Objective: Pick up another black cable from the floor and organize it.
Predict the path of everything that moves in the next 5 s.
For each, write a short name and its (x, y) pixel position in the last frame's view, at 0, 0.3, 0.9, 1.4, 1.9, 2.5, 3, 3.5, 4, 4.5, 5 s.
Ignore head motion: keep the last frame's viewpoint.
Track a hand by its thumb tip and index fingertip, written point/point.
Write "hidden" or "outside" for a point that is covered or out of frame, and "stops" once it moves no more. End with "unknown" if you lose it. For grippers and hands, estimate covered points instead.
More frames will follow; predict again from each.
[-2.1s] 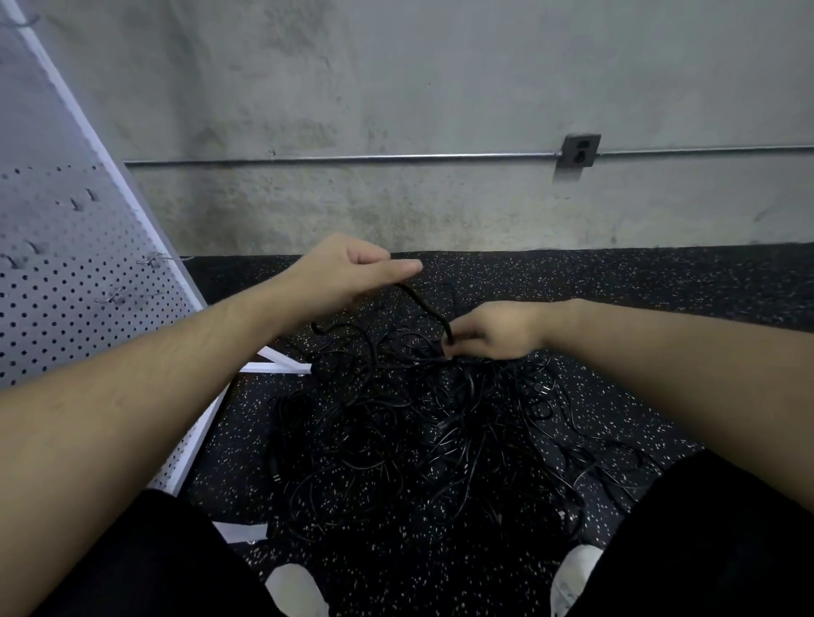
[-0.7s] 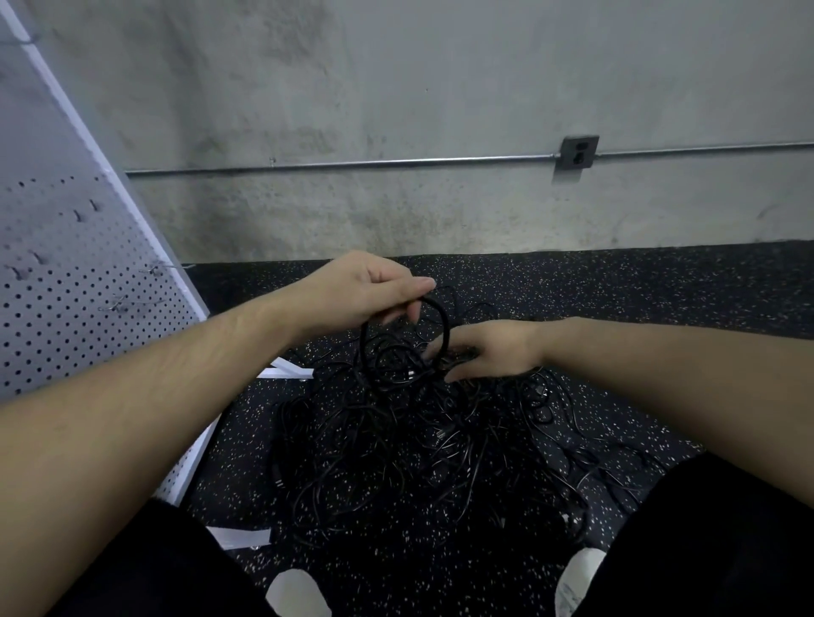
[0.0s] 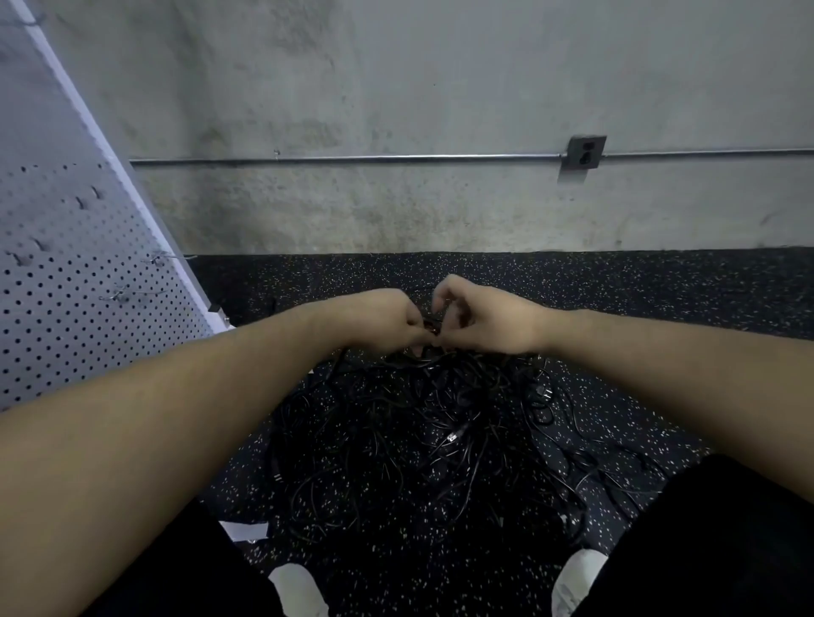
black power cable: (432, 331) (442, 342) (415, 334) (425, 329) (437, 323) (431, 317) (436, 306) (409, 304) (410, 282) (435, 296) (452, 232)
left hand: (436, 335)/(417, 355) (438, 331)/(427, 353) (394, 352)/(397, 363) (415, 316)/(419, 330) (417, 311)/(423, 322) (415, 342)/(402, 349) (414, 287)/(417, 303) (418, 269)/(406, 298) (410, 226)/(405, 258) (425, 300)/(428, 295) (402, 247)/(405, 268)
right hand: (434, 342)/(434, 314) (465, 382)/(451, 349) (471, 271)/(477, 286) (479, 317)/(467, 300) (440, 372)/(428, 357) (459, 305)/(479, 313) (478, 311)/(500, 284) (521, 316)/(512, 324) (409, 362)/(403, 372) (440, 298)/(436, 282) (439, 317)/(451, 341)

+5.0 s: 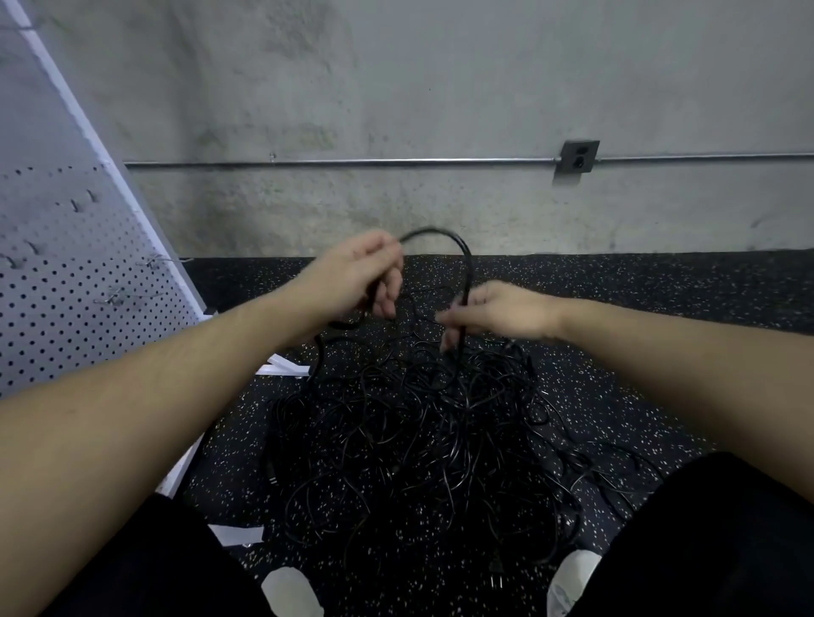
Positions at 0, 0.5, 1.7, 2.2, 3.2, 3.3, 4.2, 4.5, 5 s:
black power cable: (445, 235) (419, 294) (430, 252) (436, 273) (347, 236) (358, 237) (404, 279) (423, 263) (435, 266)
left hand: (396, 249)/(399, 271) (395, 283)/(400, 214) (401, 284)/(409, 307) (438, 326)/(451, 312) (344, 240)/(358, 242) (347, 248)/(357, 253) (391, 288)/(368, 313) (405, 285)/(389, 313) (431, 288)/(435, 299)
right hand: (433, 319)/(445, 343) (428, 284)/(448, 328) (452, 228)/(454, 245) (453, 213)/(428, 219) (409, 354)/(432, 363) (416, 347)/(436, 353) (439, 288)/(482, 306) (472, 221)/(460, 238) (470, 221)/(472, 238)

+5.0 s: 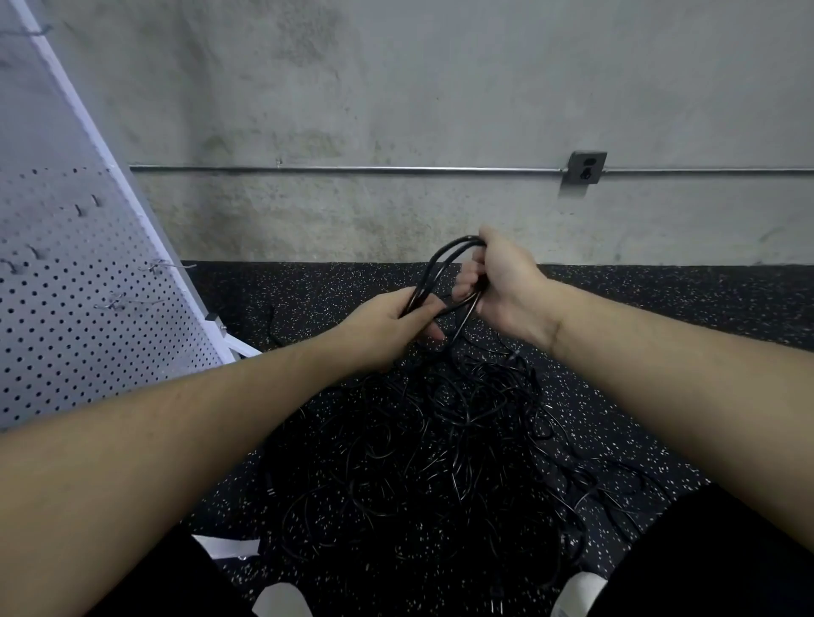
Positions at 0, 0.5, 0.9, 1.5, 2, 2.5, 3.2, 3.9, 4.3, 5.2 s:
black power cable: (443, 280) (447, 278) (408, 249) (385, 264) (416, 266) (424, 269) (435, 265) (443, 273) (393, 239) (392, 256)
left hand: (438, 302)/(442, 314) (452, 320)/(473, 285) (420, 271)/(438, 264) (377, 291)/(390, 293) (416, 281)/(402, 311) (411, 273)/(401, 307) (432, 278)/(441, 304) (456, 326)/(471, 315) (408, 265)/(425, 258) (401, 281)/(418, 284)
right hand: (479, 234)/(481, 252) (500, 205)/(499, 232) (424, 312)/(398, 333) (427, 277)/(429, 297) (439, 260)/(442, 271) (458, 239)/(473, 263) (466, 218)/(454, 236) (479, 229)/(485, 241) (423, 332)/(401, 348) (449, 268)/(444, 283)

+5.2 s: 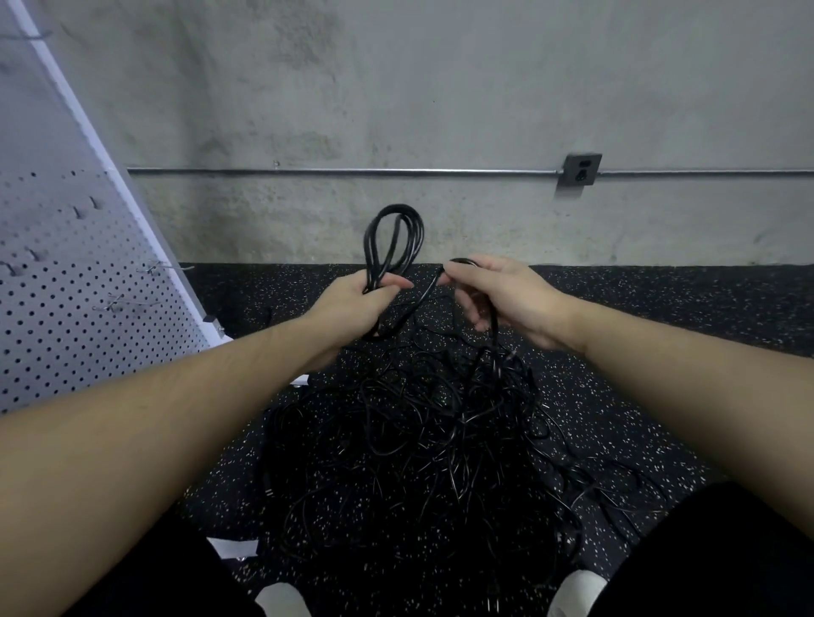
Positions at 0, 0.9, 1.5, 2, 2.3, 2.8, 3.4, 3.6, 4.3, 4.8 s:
black power cable: (388, 257) (424, 279) (438, 255) (435, 266) (421, 258) (343, 231) (412, 281) (435, 308) (411, 292) (414, 288)
left hand: (397, 282)/(414, 285) (415, 295)/(403, 332) (446, 282)/(462, 291) (470, 286)/(480, 310) (442, 299)/(465, 293) (367, 257)/(393, 238) (441, 329)/(423, 340) (449, 368)/(438, 364) (413, 316)/(428, 344) (417, 302)/(438, 333)
right hand: (444, 268)/(439, 284) (452, 244)/(477, 269) (458, 220)/(434, 242) (466, 221)/(462, 248) (456, 232)/(409, 272) (409, 380)/(444, 387) (434, 267)/(467, 306) (442, 257)/(465, 280) (455, 279)/(444, 298) (454, 256)/(461, 272)

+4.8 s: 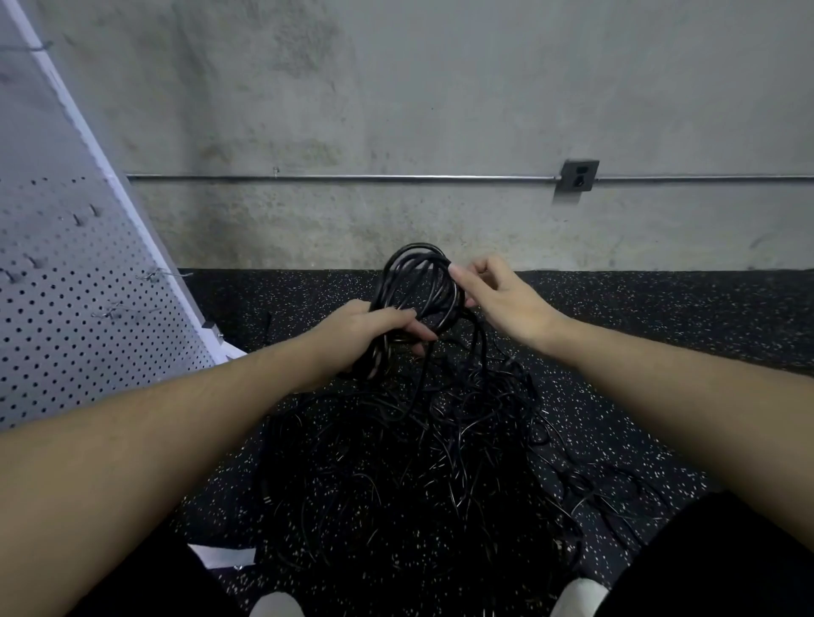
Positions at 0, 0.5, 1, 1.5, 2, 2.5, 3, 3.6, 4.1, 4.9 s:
black power cable: (412, 295) (356, 263) (349, 267) (362, 272) (388, 265) (419, 283) (421, 275) (424, 287) (379, 255) (413, 291)
left hand: (414, 309)/(436, 340) (359, 264)/(395, 278) (352, 261)/(387, 268) (366, 264)/(399, 271) (397, 274)/(423, 299) (439, 308)/(441, 331) (417, 277)/(428, 292) (461, 317)/(496, 295) (404, 271)/(429, 251) (428, 274)/(448, 321)
right hand: (451, 263)/(459, 279) (460, 283)/(446, 300) (504, 339)/(481, 337) (425, 361)/(404, 362) (447, 251)/(452, 286) (425, 253)/(435, 274) (447, 214)/(462, 234) (458, 202)/(453, 235) (416, 344)/(392, 373) (437, 231)/(448, 257)

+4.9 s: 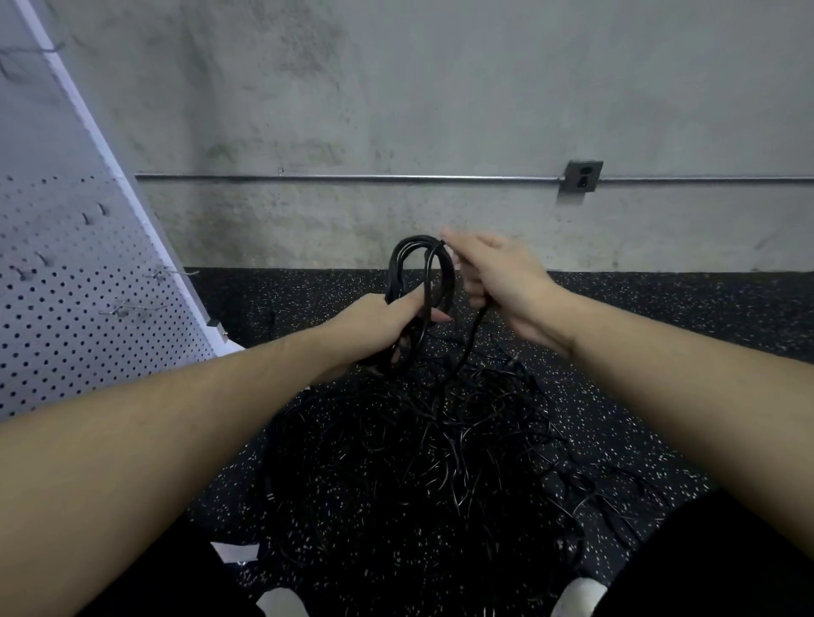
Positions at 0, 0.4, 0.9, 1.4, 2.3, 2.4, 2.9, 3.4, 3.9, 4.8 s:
black power cable: (417, 290) (440, 289) (451, 292) (443, 283) (349, 263) (356, 274) (424, 289) (420, 284) (432, 286) (399, 256)
left hand: (432, 274)/(451, 321) (474, 282)/(475, 336) (473, 330)/(493, 337) (442, 333)/(470, 344) (383, 288)/(393, 289) (395, 298)/(397, 304) (453, 321)/(434, 345) (416, 321)/(401, 343) (444, 322)/(422, 354) (422, 268)/(425, 295)
right hand: (441, 231)/(452, 257) (453, 236)/(459, 258) (462, 225)/(472, 255) (462, 202)/(458, 222) (434, 355)/(449, 372) (431, 321)/(433, 340) (442, 264)/(442, 284) (444, 243)/(474, 255) (469, 232)/(471, 242) (411, 367)/(410, 369)

